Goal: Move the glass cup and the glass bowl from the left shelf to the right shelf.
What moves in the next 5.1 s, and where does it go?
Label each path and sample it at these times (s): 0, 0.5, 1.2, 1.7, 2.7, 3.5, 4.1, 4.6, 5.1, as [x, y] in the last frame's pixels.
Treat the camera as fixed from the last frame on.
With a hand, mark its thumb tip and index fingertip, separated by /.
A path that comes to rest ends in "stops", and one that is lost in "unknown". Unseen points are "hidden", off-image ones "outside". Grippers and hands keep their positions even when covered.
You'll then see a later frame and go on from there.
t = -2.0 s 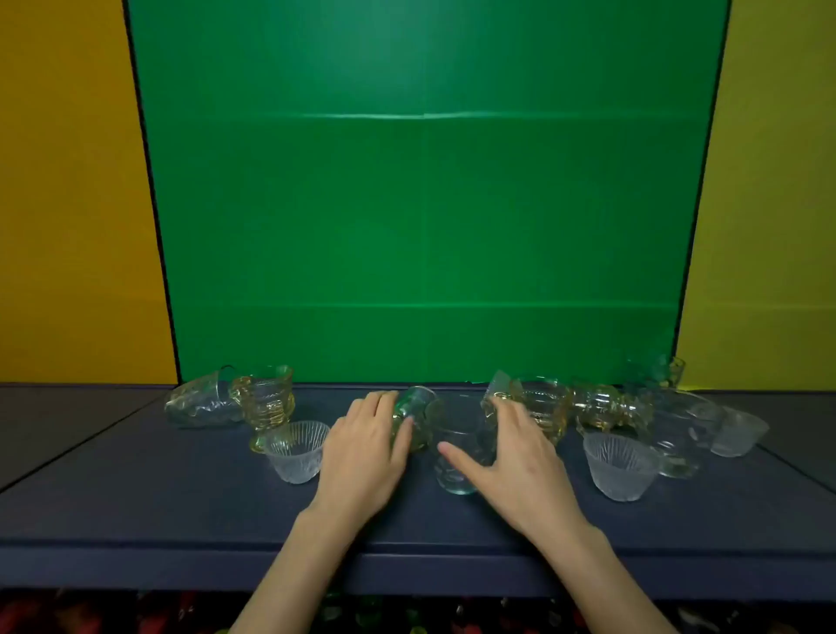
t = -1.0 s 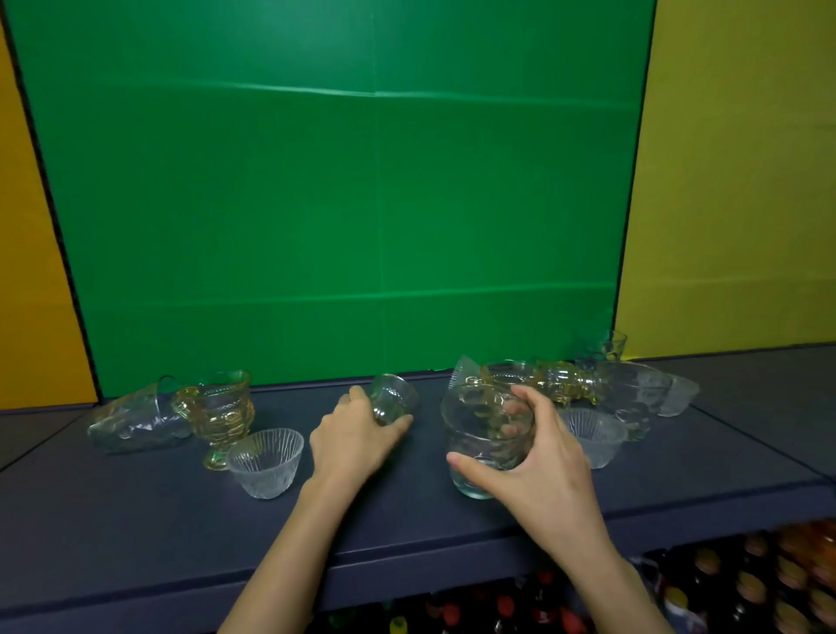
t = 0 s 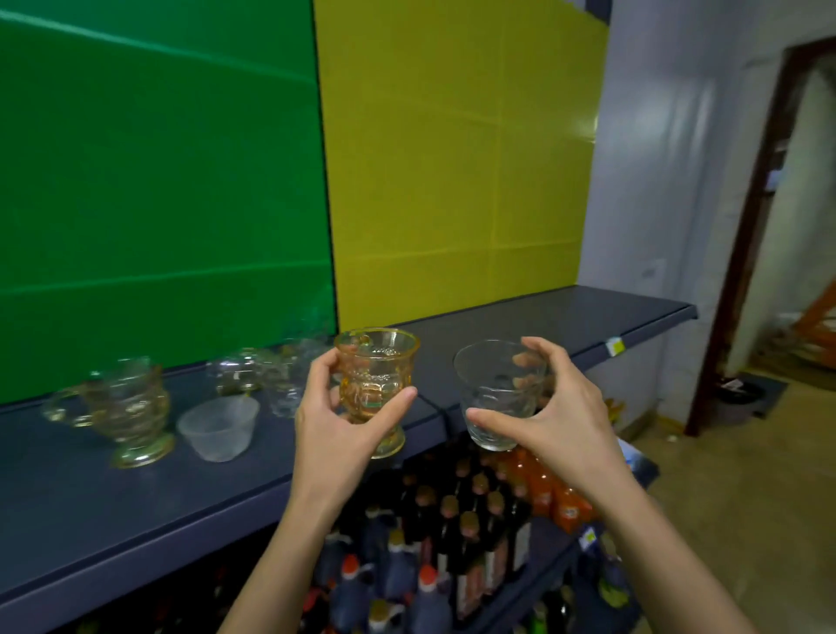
amber footed glass mug: [376, 386] [508, 351] [515, 311] [496, 316] stops
clear glass tumbler: [500, 392] [594, 352] [563, 302] [543, 303] stops
left hand: [418, 394]/[365, 347] [540, 357]/[498, 326] [539, 311]/[504, 292] [518, 312]/[487, 300] [518, 320]/[506, 313] [411, 474]/[376, 492] [141, 522]/[101, 523] [144, 418]/[61, 398] [155, 396]/[96, 381]
right hand: [465, 417]/[514, 336] [579, 366]/[604, 309] [559, 307]/[567, 271] [546, 306]/[543, 276] [567, 302]/[559, 290] [421, 428]/[392, 411] [228, 445]/[210, 412] [168, 448]/[197, 369] [160, 450]/[210, 382]

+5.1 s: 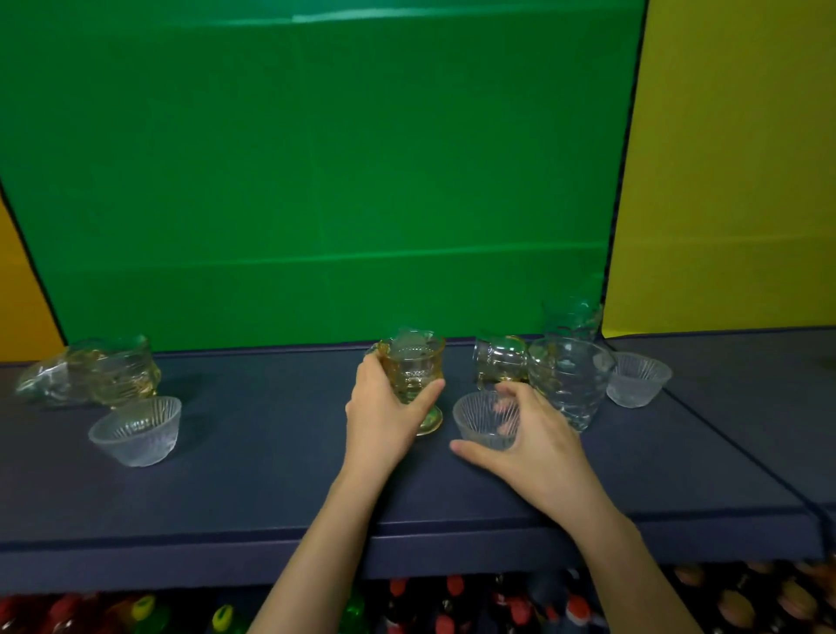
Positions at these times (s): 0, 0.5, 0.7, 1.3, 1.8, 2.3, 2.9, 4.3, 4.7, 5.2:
amber footed glass mug: [414, 379] [420, 388] [457, 382] outside outside outside outside outside stops
ribbed glass bowl: [486, 420] [515, 435] [591, 443] outside outside outside outside outside stops
left hand: [443, 378]/[398, 350] [452, 394]/[414, 354] [492, 403]/[445, 348] outside outside outside outside outside outside outside
right hand: [447, 439]/[490, 374] [468, 458]/[521, 386] [536, 468]/[594, 393] outside outside outside outside outside outside outside

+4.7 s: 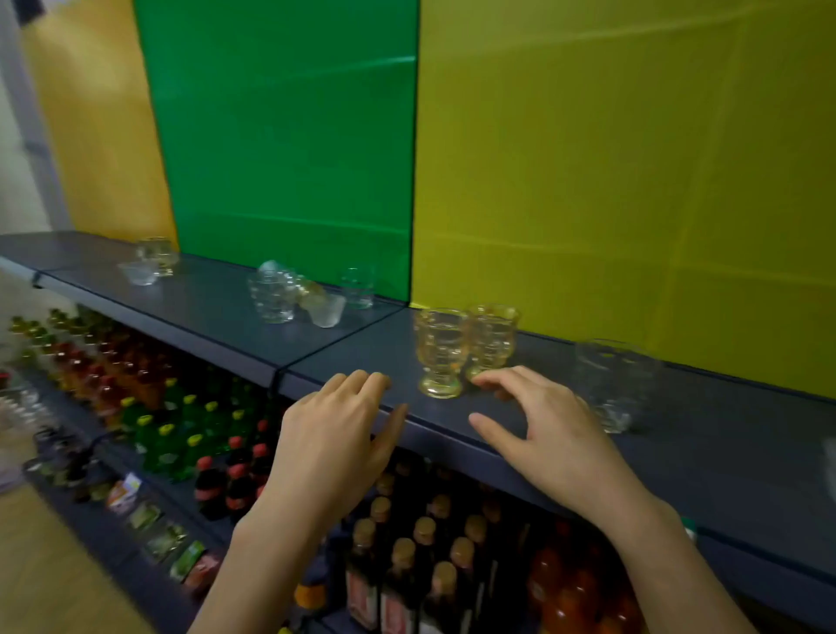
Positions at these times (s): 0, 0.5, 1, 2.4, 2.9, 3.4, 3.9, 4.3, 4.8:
amber footed glass mug: [158, 255] [158, 255] [158, 255] [158, 255] [162, 254] [147, 252] [142, 265] [164, 299] [283, 326]
ribbed glass bowl: [140, 272] [140, 272] [140, 272] [142, 265] [145, 267] [148, 274] [148, 300] [164, 356] [276, 408]
left hand: [401, 409]/[382, 404] [91, 381]/[91, 380] [8, 337]/[9, 341] [138, 254]/[140, 248] [158, 254]/[166, 250] [136, 254]/[162, 249] [128, 276]/[149, 256] [139, 316]/[173, 288] [264, 346]/[293, 313]
right hand: [464, 408]/[462, 371] [146, 366]/[167, 340] [62, 323]/[79, 304] [117, 265]/[155, 251] [121, 267]/[156, 252] [125, 273]/[161, 258] [122, 297]/[160, 279] [130, 348]/[180, 326] [232, 390]/[296, 368]

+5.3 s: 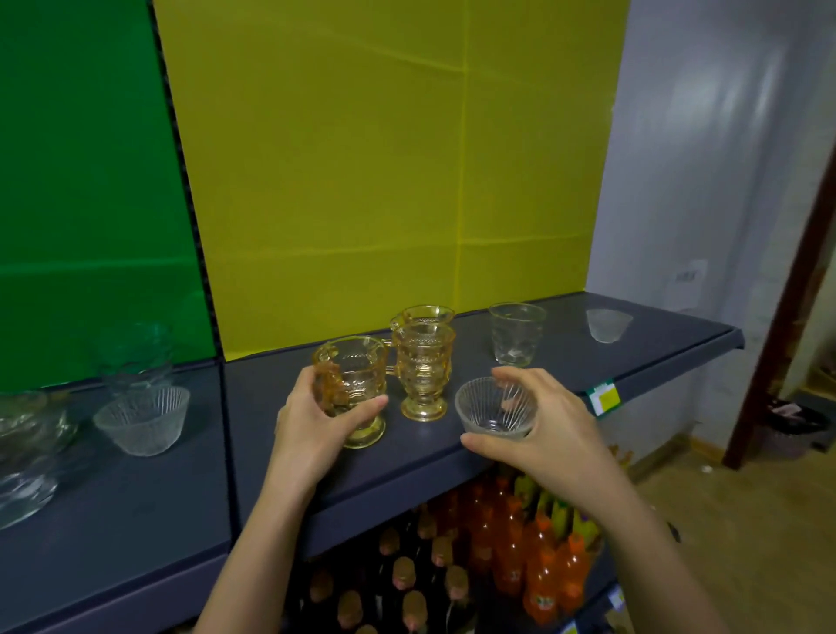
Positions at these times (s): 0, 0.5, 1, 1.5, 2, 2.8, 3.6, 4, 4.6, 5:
ribbed glass bowl: [496, 408] [510, 390] [633, 361] [694, 332] [642, 313] stops
clear glass tumbler: [23, 457] [23, 457] [23, 457] [23, 457] [23, 457] [23, 457] [23, 457] [23, 457] [23, 457] outside
left hand: [387, 400]/[346, 368] [406, 394]/[322, 358] [568, 350]/[531, 337] [658, 340]/[625, 333] [626, 320]/[599, 314] [641, 387]/[609, 392] outside unknown
right hand: [458, 436]/[487, 363] [489, 420]/[493, 357] [626, 385]/[613, 332] [687, 347]/[679, 309] [638, 321]/[630, 293] [663, 346]/[641, 329] outside outside outside/[6, 361] outside/[24, 373]

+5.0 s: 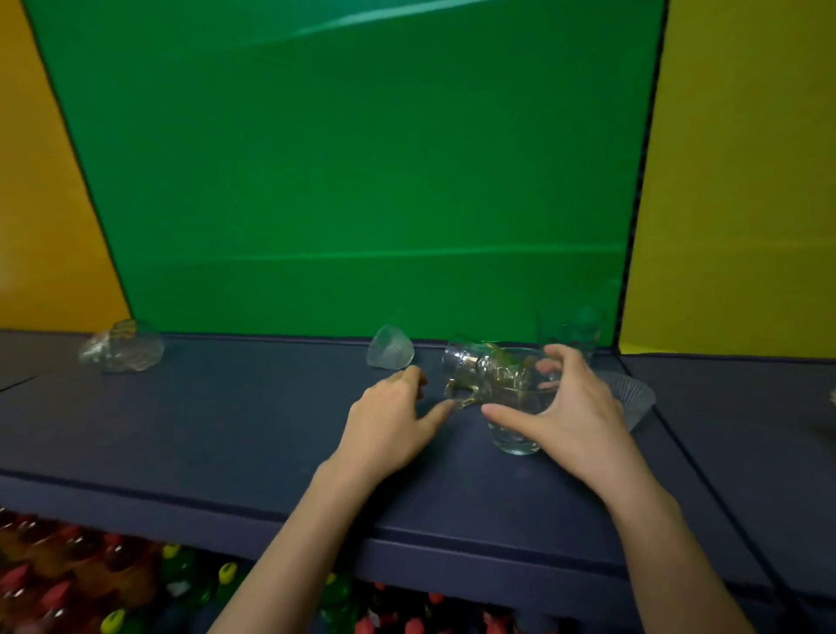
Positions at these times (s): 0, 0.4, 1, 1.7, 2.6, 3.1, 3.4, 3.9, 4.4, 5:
amber footed glass mug: [475, 370] [483, 371] [503, 378] [512, 354] outside [833, 454] outside outside stops
clear glass tumbler: [520, 403] [545, 405] [564, 438] [776, 506] outside outside outside outside outside outside
left hand: [454, 395]/[427, 375] [483, 369]/[451, 357] [496, 383]/[468, 352] [542, 381]/[516, 296] outside outside outside outside outside outside
right hand: [478, 406]/[542, 338] [498, 415]/[568, 341] [504, 452]/[582, 380] [684, 521]/[826, 417] outside outside outside outside outside outside

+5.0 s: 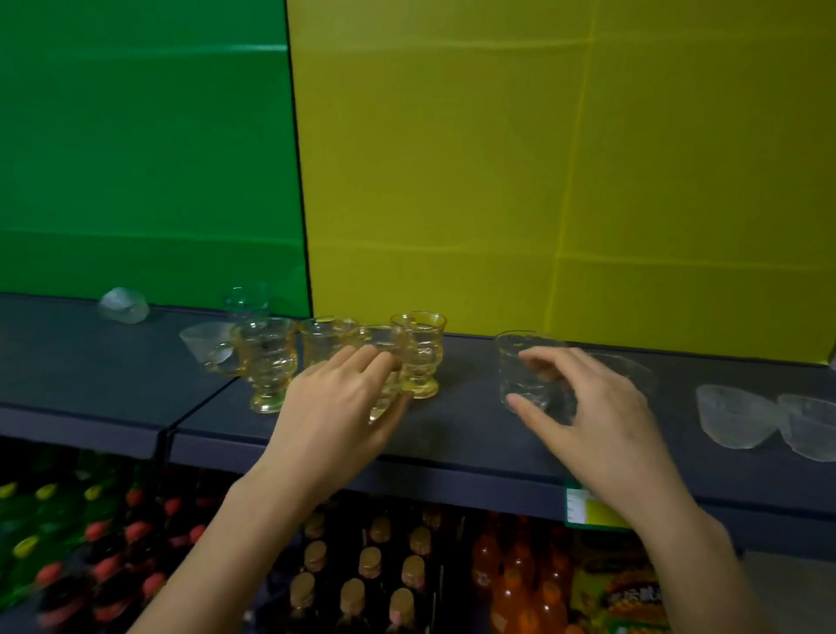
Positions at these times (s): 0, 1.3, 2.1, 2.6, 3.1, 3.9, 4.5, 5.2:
clear glass tumbler: [246, 305] [246, 305] [246, 305] [246, 304] [198, 304] [129, 358] [368, 452] [524, 393]
ribbed glass bowl: [209, 342] [209, 342] [208, 339] [174, 343] [156, 368] [260, 467] [549, 575] [742, 482]
left hand: [409, 393]/[391, 382] outside/[11, 355] [185, 315]/[192, 299] [247, 312]/[251, 296] [198, 313]/[206, 292] [69, 396]/[182, 341] [343, 530]/[398, 418] [559, 430]/[518, 374]
right hand: [506, 397]/[515, 354] [106, 351]/[148, 320] [165, 335]/[224, 312] [129, 341]/[185, 307] [112, 364]/[165, 328] [191, 460]/[267, 405] [446, 562]/[544, 489] [672, 485]/[723, 418]

